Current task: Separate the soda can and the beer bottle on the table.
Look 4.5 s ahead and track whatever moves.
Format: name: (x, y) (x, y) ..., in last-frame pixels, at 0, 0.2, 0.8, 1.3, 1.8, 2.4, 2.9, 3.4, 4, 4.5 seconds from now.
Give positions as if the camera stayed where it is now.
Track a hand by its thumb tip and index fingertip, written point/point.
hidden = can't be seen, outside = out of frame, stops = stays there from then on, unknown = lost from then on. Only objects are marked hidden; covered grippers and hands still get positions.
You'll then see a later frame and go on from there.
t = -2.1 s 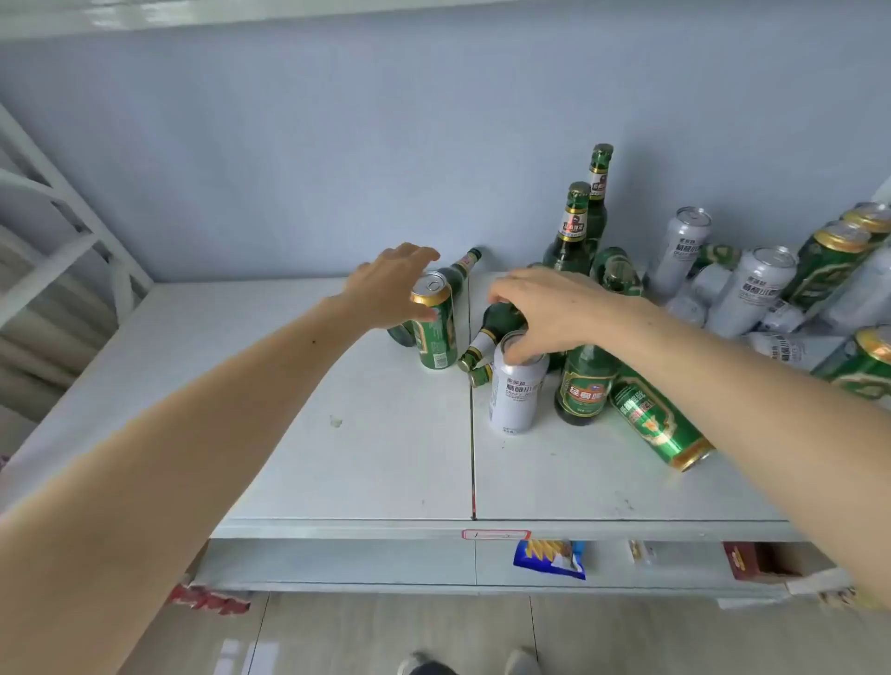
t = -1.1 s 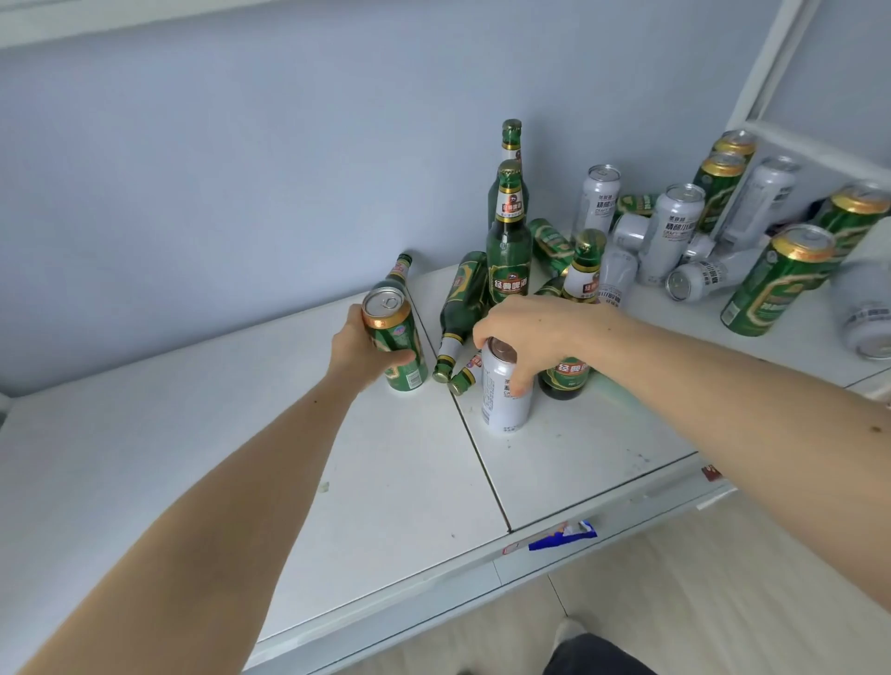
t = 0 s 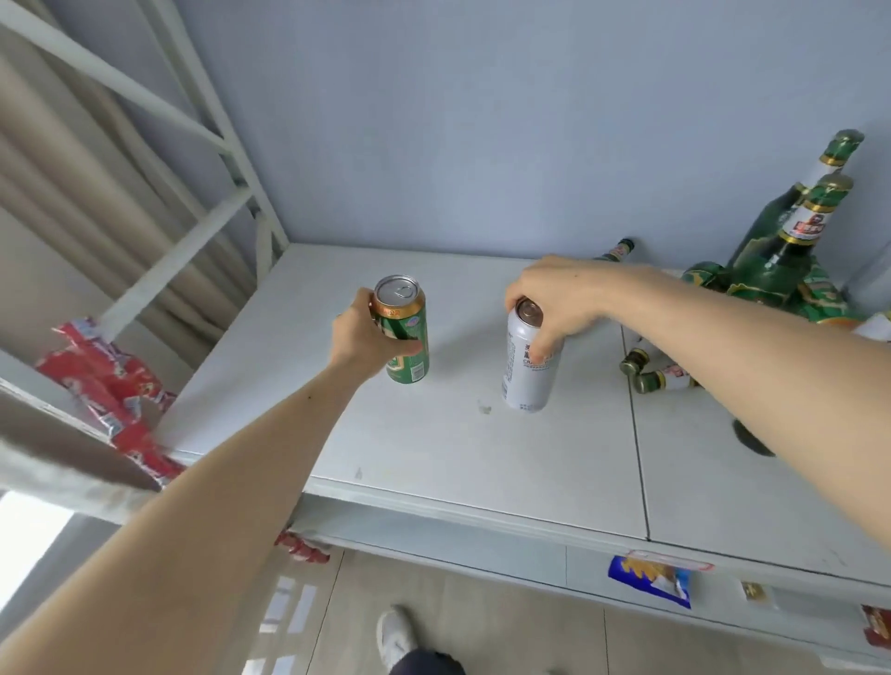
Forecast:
green can with gold rim: (404, 330) (342, 314) (276, 269) (286, 250) (286, 246) (291, 244) (294, 253) stops
white can: (530, 359) (466, 330) (368, 270) (385, 255) (391, 252) (395, 249) stops
left hand: (421, 344)/(384, 307) (359, 327)/(323, 294) (286, 278)/(259, 251) (299, 257)/(268, 233) (297, 253)/(266, 227) (306, 263)/(270, 235) (298, 288)/(268, 268) (333, 318)/(321, 303) (468, 345)/(458, 331) (547, 335)/(534, 313)
right hand: (532, 359)/(525, 325) (462, 328)/(462, 297) (358, 268)/(369, 242) (372, 253)/(382, 227) (375, 245)/(389, 226) (381, 242)/(391, 222) (385, 244)/(397, 207) (447, 290)/(449, 263) (608, 366)/(607, 335) (675, 343)/(678, 316)

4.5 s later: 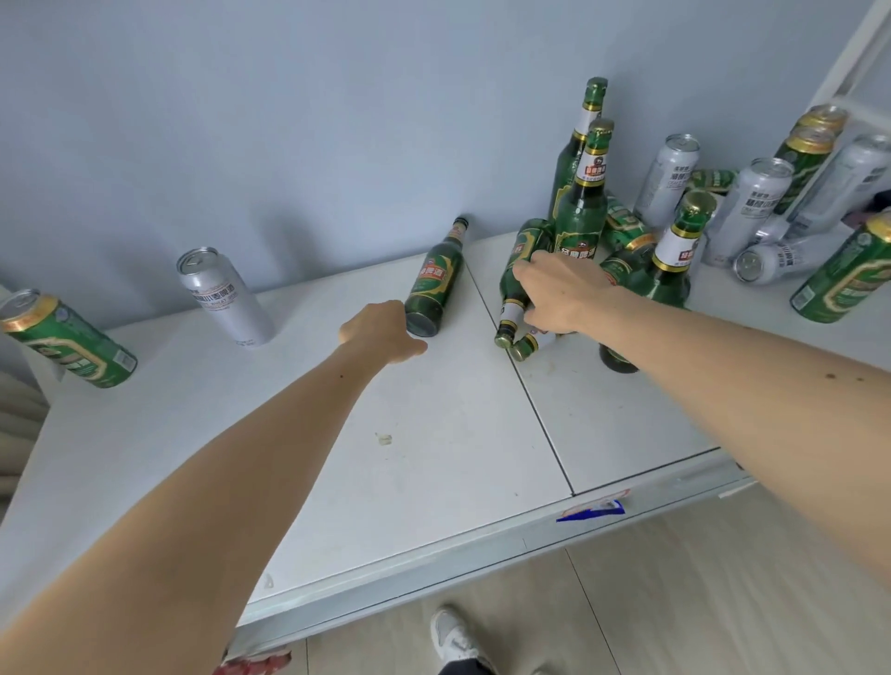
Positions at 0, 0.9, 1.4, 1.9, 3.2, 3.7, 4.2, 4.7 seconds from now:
green beer bottle: (436, 278) (436, 274) (435, 274) (398, 292) (351, 276) (356, 294) (359, 311) (356, 309)
green beer bottle: (519, 276) (519, 276) (518, 247) (501, 251) (468, 221) (465, 228) (455, 239) (456, 242)
left hand: (420, 339)/(400, 321) (454, 285)/(416, 274) (449, 289)/(420, 281) (410, 309)/(383, 299) (392, 326)/(344, 295) (404, 347)/(351, 311) (397, 365)/(356, 323) (390, 366)/(358, 327)
right hand: (534, 307)/(528, 281) (488, 297)/(487, 282) (516, 333)/(491, 325) (462, 311)/(451, 299) (462, 164)/(464, 140) (458, 166)/(462, 151) (438, 178)/(457, 164) (447, 186)/(458, 160)

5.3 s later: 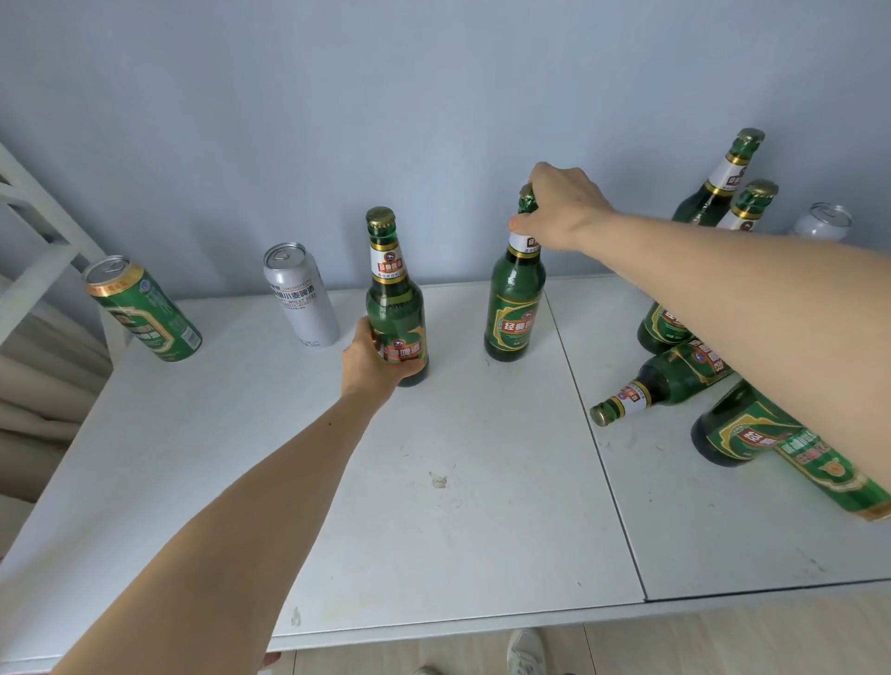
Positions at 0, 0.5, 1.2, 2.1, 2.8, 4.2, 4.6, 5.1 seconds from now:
green beer bottle: (395, 308) (383, 270) (432, 256) (429, 260) (429, 260) (428, 246) stops
green beer bottle: (517, 285) (488, 277) (490, 275) (481, 294) (437, 309) (438, 306) (438, 302) (438, 288)
left hand: (426, 362)/(390, 326) (418, 328)/(385, 295) (457, 319)/(427, 283) (445, 366)/(411, 315) (450, 373)/(425, 339) (456, 333)/(426, 300) (459, 325)/(432, 284) (461, 312)/(432, 271)
right hand: (515, 217)/(528, 194) (486, 217)/(504, 197) (488, 218)/(502, 198) (472, 235)/(490, 216) (423, 249)/(447, 226) (421, 172)/(469, 195) (412, 183)/(441, 184) (426, 169)/(435, 171)

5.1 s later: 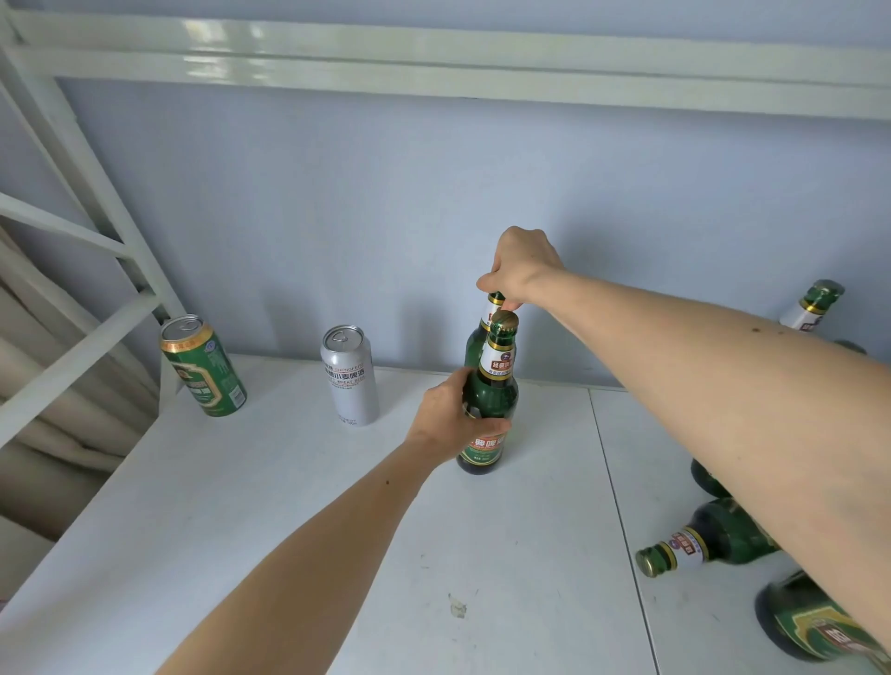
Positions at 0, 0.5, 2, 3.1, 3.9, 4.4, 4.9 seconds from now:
green beer bottle: (732, 534) (732, 534) (732, 534) (732, 534) (714, 525) (695, 526) (681, 538)
green beer bottle: (821, 619) (821, 619) (821, 619) (821, 619) (878, 592) (876, 590) (858, 587)
left hand: (507, 422)/(482, 373) (508, 408)/(479, 366) (495, 433)/(450, 413) (774, 611)/(704, 551) (667, 569)/(646, 552) (631, 564)/(624, 568) (602, 583)/(601, 596)
right hand: (492, 279)/(500, 281) (489, 274)/(499, 274) (524, 265)/(554, 260) outside outside outside outside

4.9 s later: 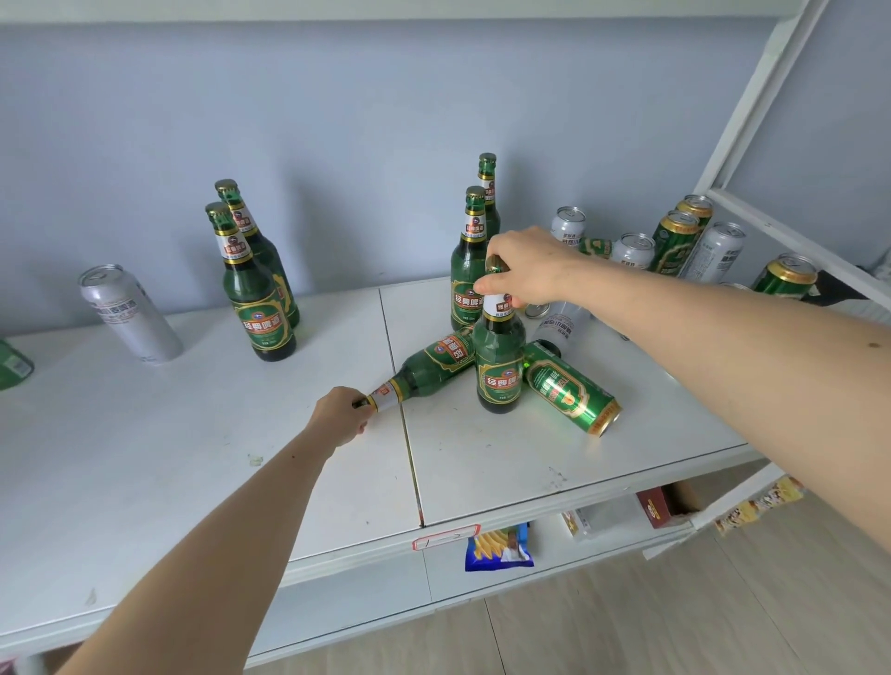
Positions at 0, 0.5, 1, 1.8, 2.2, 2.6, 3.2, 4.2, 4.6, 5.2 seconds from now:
green beer bottle: (433, 367) (387, 363) (367, 342) (414, 319) (415, 321) (407, 322) (288, 344) (248, 339) (247, 338) (241, 337)
green beer bottle: (498, 344) (473, 350) (461, 350) (461, 352) (460, 352) (460, 351) (402, 355) (314, 365) (309, 367) (257, 377)
left hand: (364, 407)/(369, 418) (305, 388)/(312, 384) (300, 279)/(287, 261) (436, 303)/(422, 289) (432, 359)/(406, 318) (424, 363)/(403, 332) (306, 389)/(289, 354) (249, 383)/(246, 337) (254, 380)/(247, 340) (237, 439)/(226, 401)
right hand: (475, 284)/(488, 279) (446, 292)/(473, 291) (440, 290)/(465, 286) (446, 306)/(465, 286) (445, 304)/(465, 288) (439, 292)/(465, 287) (368, 292)/(400, 288) (254, 303)/(286, 299) (247, 304)/(279, 301) (184, 318)/(209, 313)

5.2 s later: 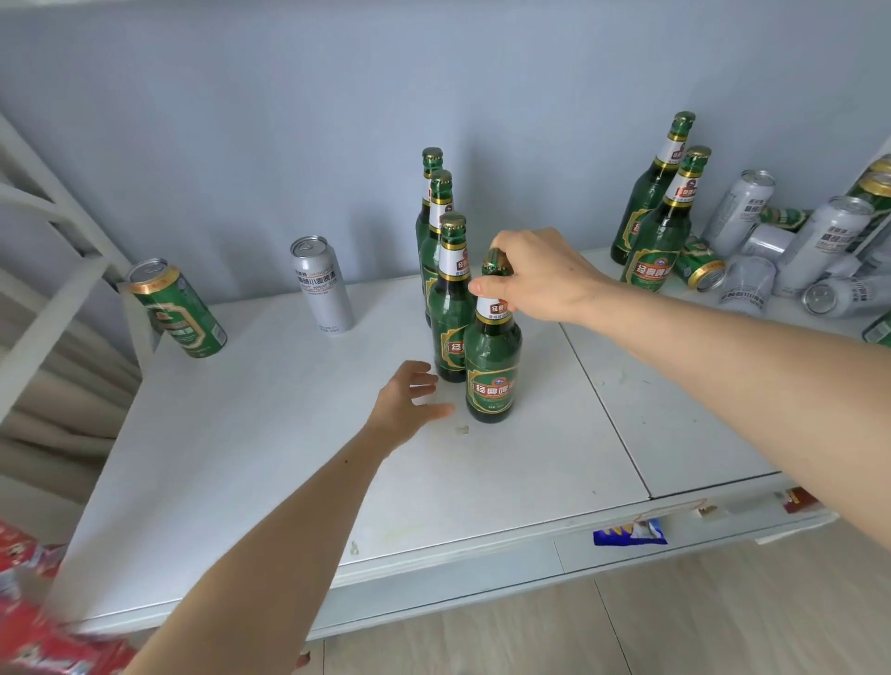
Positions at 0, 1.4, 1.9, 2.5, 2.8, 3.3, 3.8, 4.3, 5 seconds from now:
green beer bottle: (491, 345) (476, 354) stops
green beer bottle: (663, 234) (663, 234) (663, 234) (663, 234) (663, 234) (667, 232) (630, 235) (608, 241) (605, 328)
green beer bottle: (647, 195) (647, 195) (647, 195) (647, 195) (647, 195) (647, 195) (641, 200) (633, 206) (612, 267)
left hand: (453, 407)/(429, 370) (479, 432)/(451, 421) (607, 408)/(583, 402) (663, 295)/(620, 256) (668, 279)/(618, 238) (680, 262)/(641, 233) (643, 264)/(606, 238) (626, 268)/(582, 247) (627, 358)/(572, 322)
right hand: (466, 284)/(493, 279) (554, 332)/(557, 282) (733, 321)/(728, 279) (755, 218)/(758, 188) (738, 200)/(742, 178) (709, 138)/(711, 115) (675, 135)/(677, 129) (666, 146)/(665, 134) (651, 192)/(654, 183)

